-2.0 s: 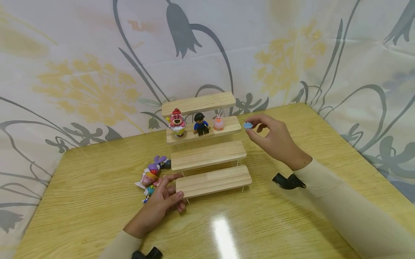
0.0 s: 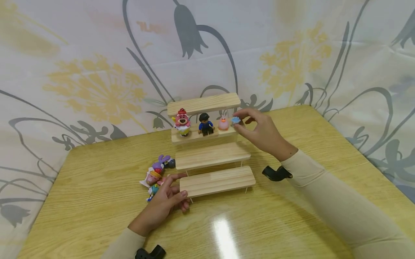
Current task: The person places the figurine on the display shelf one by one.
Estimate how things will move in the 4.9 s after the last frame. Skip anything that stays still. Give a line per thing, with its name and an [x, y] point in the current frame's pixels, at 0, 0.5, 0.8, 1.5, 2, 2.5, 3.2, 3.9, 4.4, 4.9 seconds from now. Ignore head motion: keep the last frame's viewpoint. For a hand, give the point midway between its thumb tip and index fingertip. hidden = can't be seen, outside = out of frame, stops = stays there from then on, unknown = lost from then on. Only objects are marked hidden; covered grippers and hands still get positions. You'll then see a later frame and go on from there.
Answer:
left hand: [188, 182] [188, 182] [189, 182] [188, 182] [188, 182] [189, 182] [160, 167] [161, 169] [163, 169] [159, 168]
right hand: [236, 121] [242, 121] [250, 127] [251, 147] [248, 154] [250, 155] [249, 169] stops

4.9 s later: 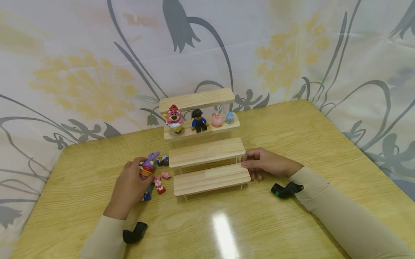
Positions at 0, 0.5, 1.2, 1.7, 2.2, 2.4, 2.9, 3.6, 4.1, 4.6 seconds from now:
purple rabbit sundae figurine: [147, 169] [140, 159] [138, 154] [146, 159] [177, 151] [194, 147] [224, 139] [229, 139] stops
left hand: [153, 167] [146, 155] [144, 148] [154, 156] [187, 147] [205, 144] [233, 137] [237, 138] [235, 141] [206, 152]

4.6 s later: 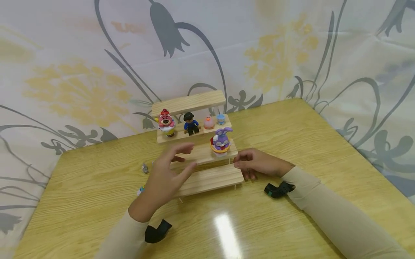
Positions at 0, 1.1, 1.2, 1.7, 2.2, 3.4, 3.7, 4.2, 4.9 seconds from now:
tiny gray figurine: [145, 168] [145, 168] [145, 168] [145, 168] [144, 169] [142, 165] [139, 156] [138, 148] [150, 150]
left hand: [198, 154] [144, 149] [142, 151] [146, 160] [147, 164] [147, 164] [144, 154] [143, 143] [152, 149]

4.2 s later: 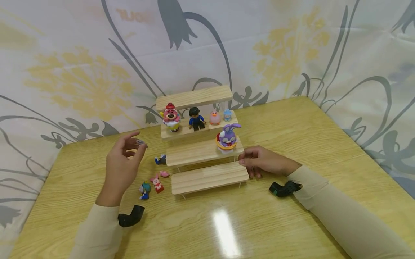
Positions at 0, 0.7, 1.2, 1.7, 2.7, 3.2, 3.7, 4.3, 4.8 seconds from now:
tiny gray figurine: [141, 143] [154, 145] [179, 148] [197, 145] [207, 146] stops
left hand: [146, 138] [156, 145] [182, 148] [202, 144] [212, 145] [212, 145] [208, 147] [177, 148] [158, 144]

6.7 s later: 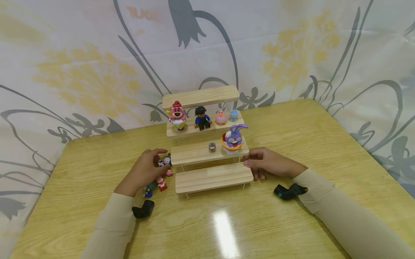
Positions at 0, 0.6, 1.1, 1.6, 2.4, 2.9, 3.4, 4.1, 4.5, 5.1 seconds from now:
dark-hatted white-faced figurine: [165, 160] [165, 160] [162, 155] [157, 146] [163, 145] [178, 145] [193, 143] [198, 145] stops
left hand: [171, 157] [170, 161] [167, 154] [162, 143] [169, 143] [182, 145] [198, 143] stops

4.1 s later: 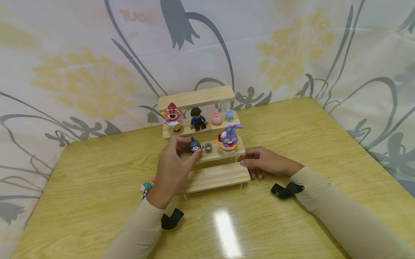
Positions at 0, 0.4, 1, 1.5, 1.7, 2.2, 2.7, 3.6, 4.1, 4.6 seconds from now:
left hand: [198, 146] [197, 146] [197, 144] [181, 146] [171, 148] [148, 157] [148, 172] [153, 184] stops

